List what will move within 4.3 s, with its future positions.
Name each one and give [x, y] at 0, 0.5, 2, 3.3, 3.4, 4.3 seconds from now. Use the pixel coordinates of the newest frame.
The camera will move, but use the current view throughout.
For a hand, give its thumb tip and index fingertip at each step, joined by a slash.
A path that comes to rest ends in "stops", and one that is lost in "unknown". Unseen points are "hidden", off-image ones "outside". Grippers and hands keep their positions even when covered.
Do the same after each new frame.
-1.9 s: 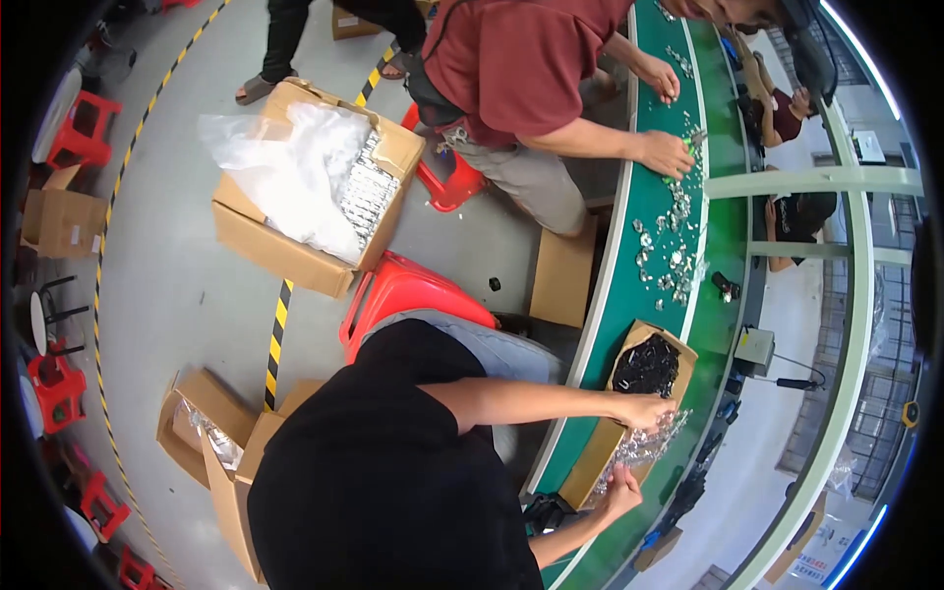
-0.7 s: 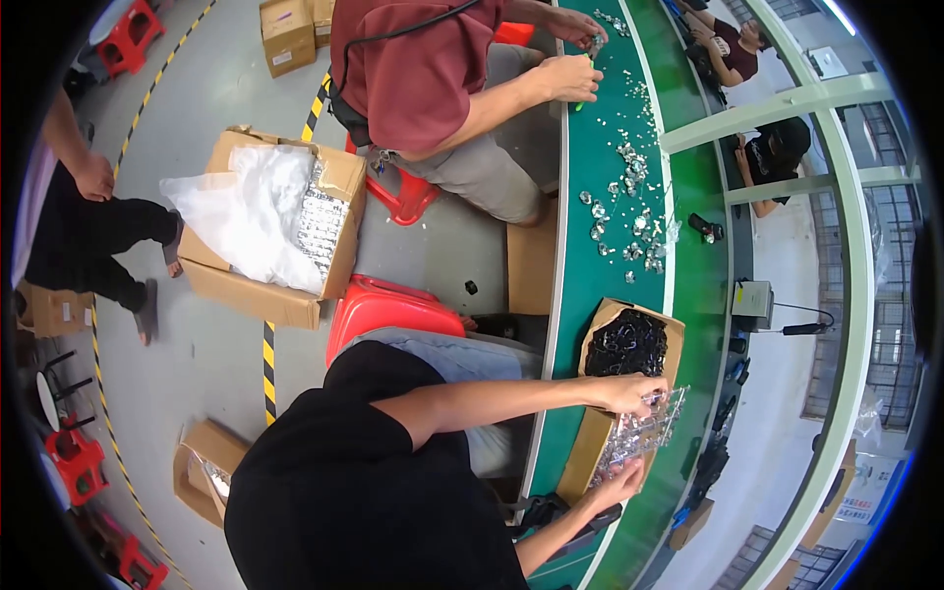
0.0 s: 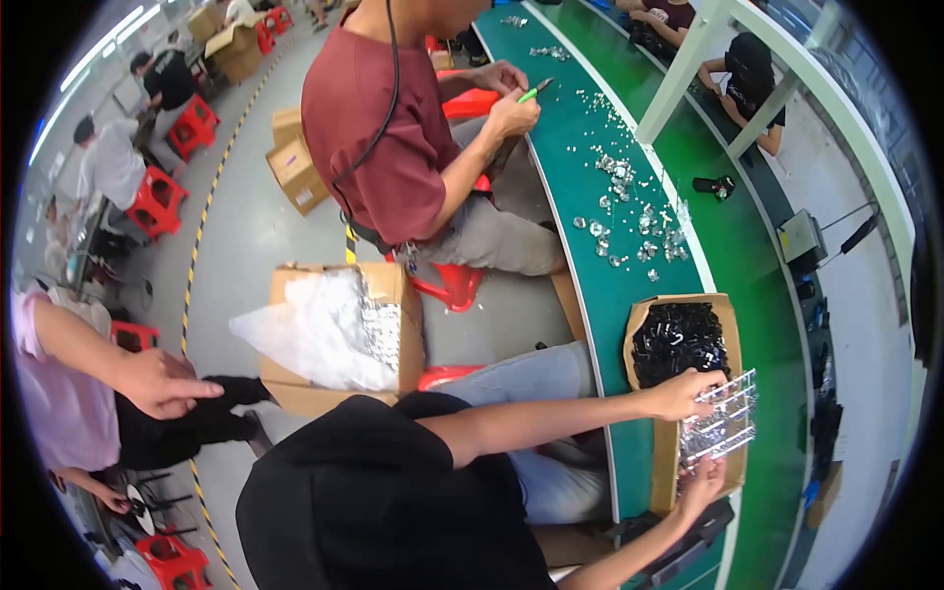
silver plastic sprue frame with small parts: [717, 420] [713, 427] [716, 446] [740, 431] [739, 427] [710, 429]
left hand: [709, 415]/[723, 396] [707, 416]/[719, 401] [628, 341]/[634, 309] [718, 423]/[720, 390] [717, 419]/[720, 387] [696, 415]/[708, 387]
right hand: [707, 455]/[708, 453] [702, 463]/[709, 456] [704, 476]/[709, 472] [745, 478]/[743, 469] [738, 476]/[736, 467] [712, 471]/[708, 467]

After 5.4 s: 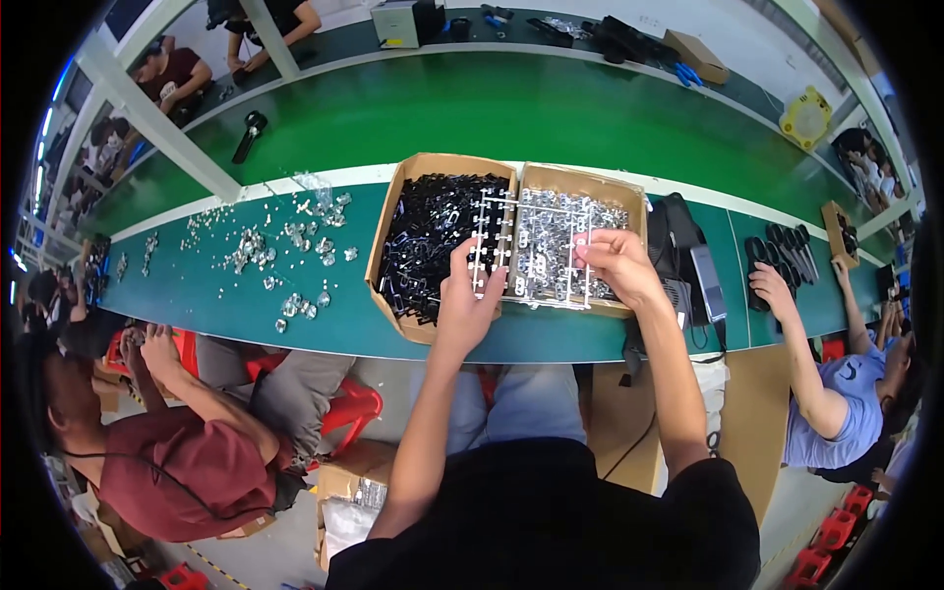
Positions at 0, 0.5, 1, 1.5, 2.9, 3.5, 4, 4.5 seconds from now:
left hand: [502, 271]/[477, 241] [485, 275]/[463, 245] [493, 277]/[464, 248] [491, 282]/[464, 252] [473, 276]/[457, 245] [471, 275]/[454, 244] [473, 279]/[453, 248] [493, 289]/[470, 257]
right hand: [579, 248]/[573, 242] [565, 226]/[562, 243] [565, 234]/[563, 233] [576, 241]/[570, 228] [558, 223]/[555, 225] [550, 235]/[551, 222] [555, 237]/[562, 220] [576, 221]/[570, 216]

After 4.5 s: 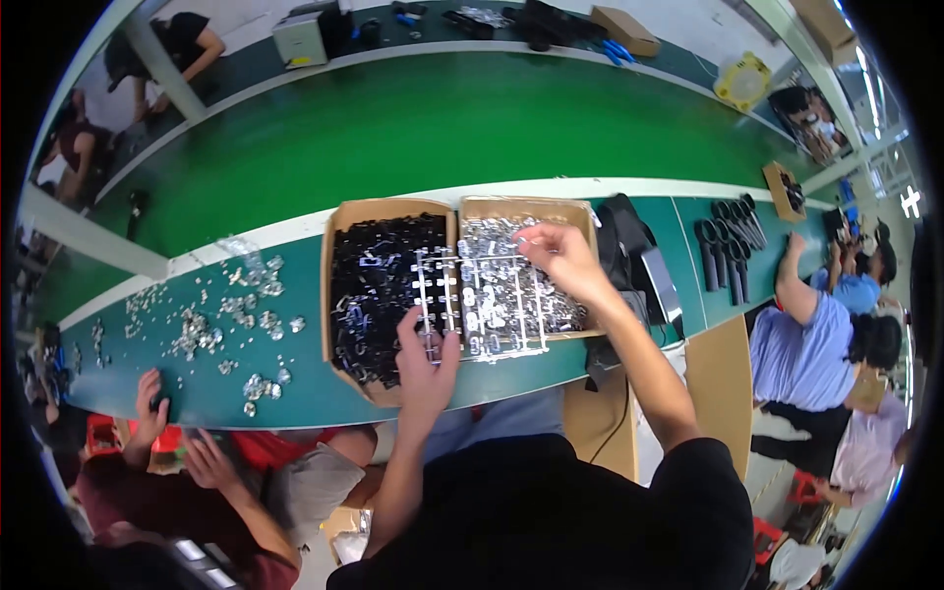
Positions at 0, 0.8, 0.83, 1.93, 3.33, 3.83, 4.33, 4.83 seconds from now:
silver plastic sprue frame with small parts: [479, 302] [493, 298] [494, 297] [491, 297] [495, 290] [502, 282] stops
left hand: [451, 336]/[420, 307] [475, 317]/[440, 290] [476, 316]/[442, 289] [454, 330]/[423, 303] [455, 317]/[430, 296] stops
right hand: [523, 248]/[515, 241] [549, 230]/[543, 209] [548, 229]/[541, 212] [522, 237]/[516, 239] [516, 262]/[518, 254] [513, 252]/[521, 243] [536, 231]/[525, 237] [554, 230]/[555, 211]

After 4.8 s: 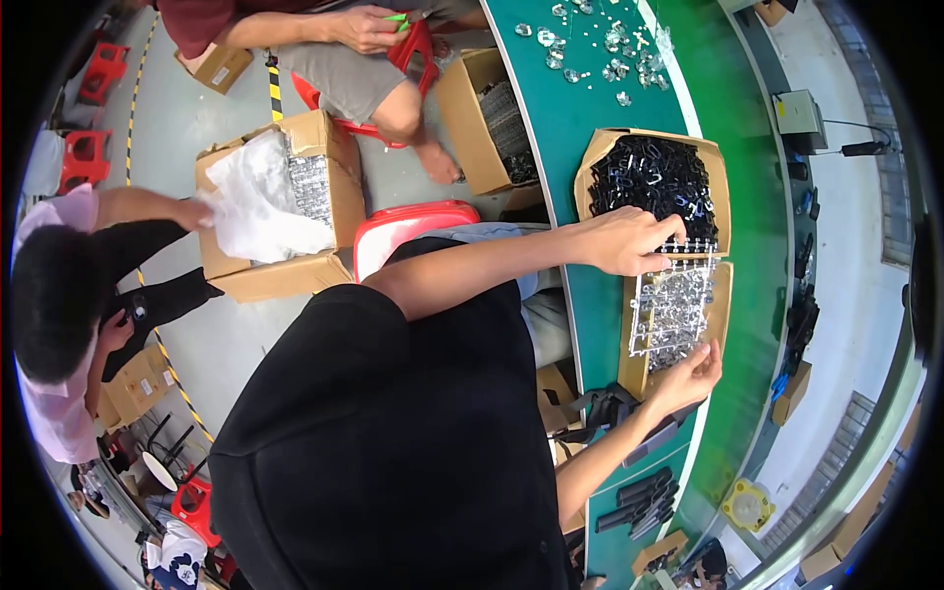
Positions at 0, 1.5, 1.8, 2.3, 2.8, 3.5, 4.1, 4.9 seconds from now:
left hand: [666, 265]/[674, 237] [668, 261]/[677, 233] [669, 263]/[679, 234] [668, 261]/[679, 236] [661, 270]/[675, 245] [662, 271]/[674, 245] [660, 258]/[667, 235] [596, 314]/[616, 301]
right hand: [705, 343]/[714, 342] [677, 320]/[679, 327] [688, 313]/[691, 310] [675, 319]/[674, 310] [660, 335]/[671, 328] [649, 330]/[655, 333] [627, 333]/[650, 324] [639, 331]/[651, 325]

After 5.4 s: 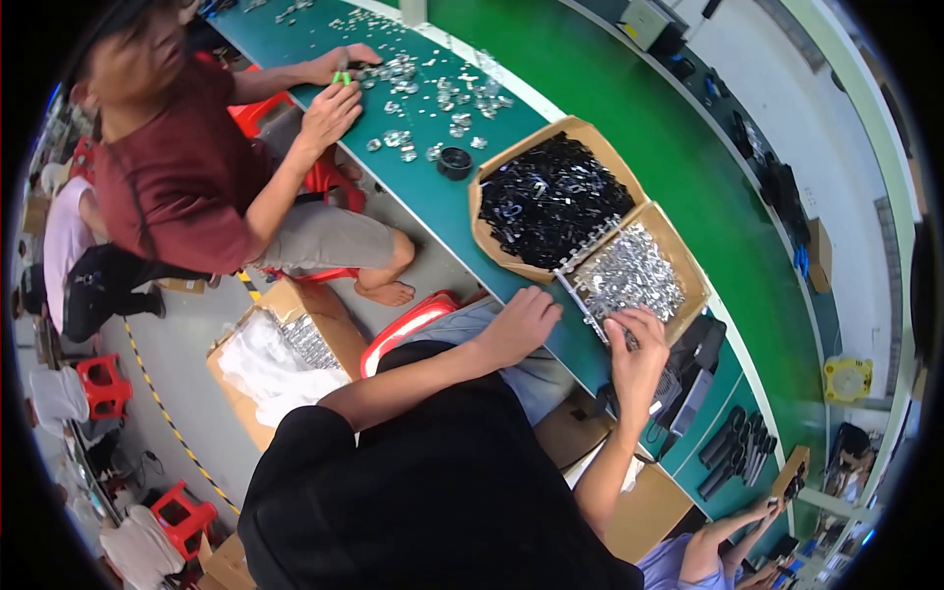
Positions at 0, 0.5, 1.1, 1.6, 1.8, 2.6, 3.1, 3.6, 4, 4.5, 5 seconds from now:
silver plastic sprue frame with small parts: [614, 277] [708, 307] [714, 325] [633, 281] [635, 283] [630, 281] [631, 281] [630, 279] [629, 284] [635, 282] [639, 283]
round black plastic housing: [454, 164] [454, 164] [444, 159] [427, 114] [452, 115] [420, 168] [382, 262] [390, 235] stops
left hand: [546, 324]/[554, 309] [604, 268]/[612, 251] [452, 163]/[416, 125] [397, 109]/[449, 111] [420, 109]/[468, 109] [428, 174]/[377, 152] [388, 260]/[355, 259] [388, 290]/[362, 273] [389, 279]/[384, 270] [573, 312]/[603, 282] [595, 323]/[616, 280]
right hand: [611, 324]/[616, 314] [695, 357]/[683, 352] [700, 380]/[688, 371] [641, 325]/[640, 322] [632, 328]/[633, 328] [634, 331]/[629, 330] [642, 330]/[632, 330] [640, 332]/[632, 330] [630, 339]/[633, 337] [624, 336]/[635, 340] [624, 333]/[627, 331]

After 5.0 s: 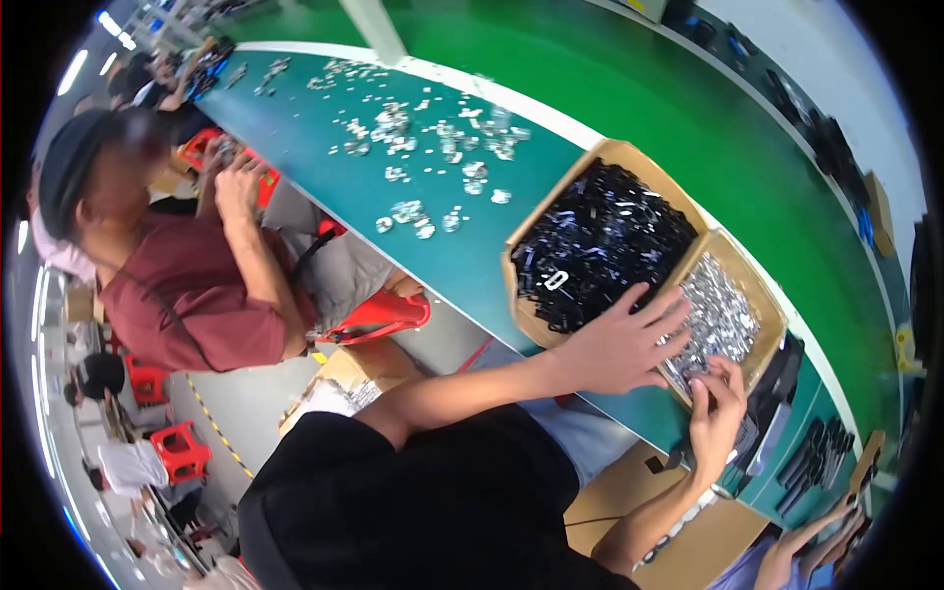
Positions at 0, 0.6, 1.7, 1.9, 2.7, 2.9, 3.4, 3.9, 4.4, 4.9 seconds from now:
right hand: [695, 382]/[698, 379] [692, 354]/[700, 341] [713, 331]/[715, 324] [710, 334]/[716, 324] [716, 316]/[719, 319] [720, 310]/[721, 317] [726, 310]/[730, 310] [723, 317]/[731, 310] [734, 320]/[729, 308] [732, 306]/[736, 285]

